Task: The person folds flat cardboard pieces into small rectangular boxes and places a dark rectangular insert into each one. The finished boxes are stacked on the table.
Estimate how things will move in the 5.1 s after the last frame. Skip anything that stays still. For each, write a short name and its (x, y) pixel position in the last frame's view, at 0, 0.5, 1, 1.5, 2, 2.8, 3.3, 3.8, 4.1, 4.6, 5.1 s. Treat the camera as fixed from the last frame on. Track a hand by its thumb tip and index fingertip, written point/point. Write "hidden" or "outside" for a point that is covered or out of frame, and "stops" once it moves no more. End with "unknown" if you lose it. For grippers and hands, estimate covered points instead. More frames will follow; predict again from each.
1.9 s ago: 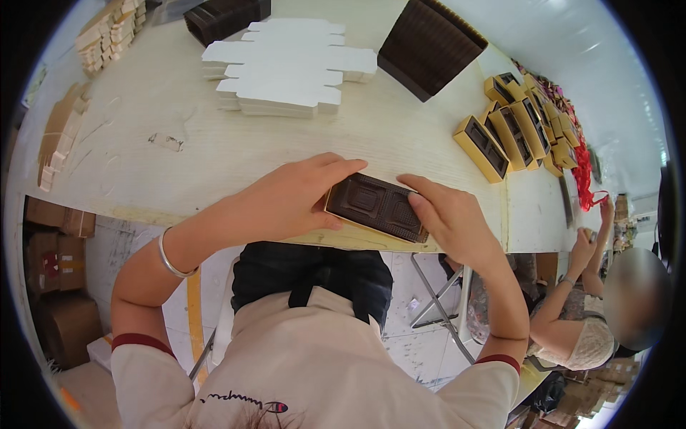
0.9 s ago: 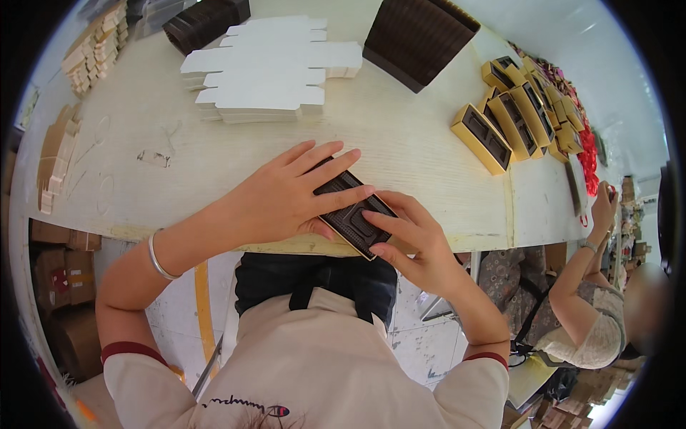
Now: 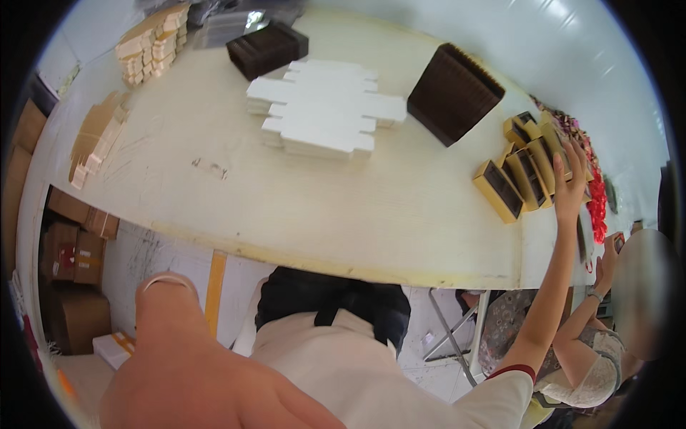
white and gold cardboard box blank: (325, 103) (319, 101) (380, 216) (404, 228) (408, 235) (400, 233) (381, 263) (397, 251) (391, 246) (391, 240) (399, 247)
right hand: (552, 156)/(559, 141) (338, 145)/(344, 122) (430, 261)/(430, 258) (414, 282)/(417, 267) (412, 272)/(411, 258) (408, 255)/(402, 239) (413, 312)/(422, 285) (392, 277)/(396, 268) (387, 276)/(390, 269) (421, 263)/(427, 235) (381, 297)/(400, 272)

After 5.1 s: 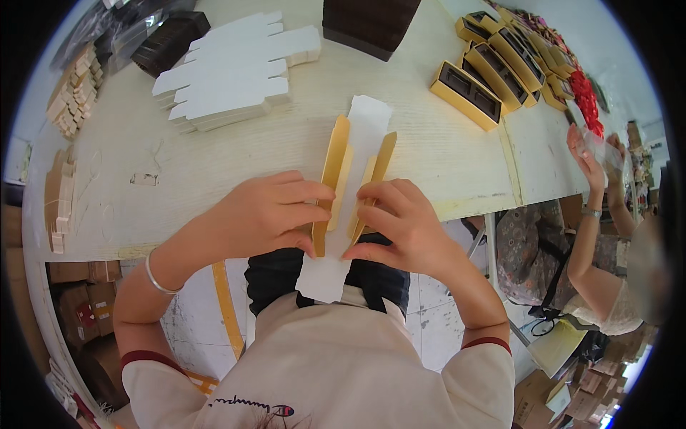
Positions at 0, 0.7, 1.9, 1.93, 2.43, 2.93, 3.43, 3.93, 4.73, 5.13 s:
white and gold cardboard box blank: (346, 193) (346, 183) (337, 169) (337, 168) (345, 191) (336, 184) (322, 170) (315, 165) stops
left hand: (306, 249)/(324, 221) (326, 235)/(327, 234) (333, 228)/(323, 219) (333, 230)/(321, 222) (319, 211)/(319, 197) (299, 221)/(316, 203) (327, 228)/(331, 216) (317, 219)/(315, 219) (310, 204)/(311, 181) (320, 234)/(312, 214)
right hand: (352, 254)/(364, 220) (349, 240)/(347, 224) (343, 234)/(343, 220) (343, 234)/(343, 221) (343, 227)/(340, 208) (375, 233)/(364, 218) (349, 219)/(351, 220) (354, 236)/(338, 215) (332, 212)/(328, 192) (350, 218)/(339, 218)

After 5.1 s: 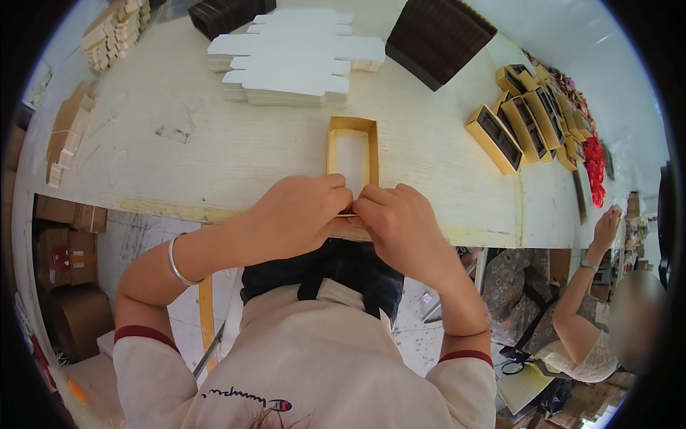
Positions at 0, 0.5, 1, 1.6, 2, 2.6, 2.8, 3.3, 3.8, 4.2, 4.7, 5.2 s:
white and gold cardboard box blank: (353, 166) (361, 191) (362, 190) (377, 207) (362, 214) (369, 211) (367, 208) (366, 208) (366, 208) (364, 209) (358, 190) (355, 192)
dark brown plastic insert: hidden (460, 9) (458, 7) (423, 220) (386, 221) (375, 200) (371, 198) (371, 199) (374, 199) (373, 204) (366, 188) (364, 189)
left hand: (341, 234)/(338, 213) (324, 205)/(364, 156) (340, 222)/(338, 163) (349, 239)/(360, 167) (339, 235)/(364, 172) (329, 221)/(371, 161) (324, 224)/(368, 166) (324, 220)/(367, 191) (335, 232)/(375, 189) (377, 236)/(398, 187) (363, 240)/(400, 184) (367, 244)/(396, 184)
right hand: (372, 225)/(363, 222) (392, 246)/(390, 228) (469, 37)/(478, 38) (461, 177)/(451, 197) (432, 250)/(427, 204) (397, 239)/(392, 212) (391, 243)/(391, 211) (377, 244)/(371, 209) (391, 252)/(397, 221) (402, 240)/(402, 218) (412, 234)/(413, 225) (401, 237)/(419, 228)

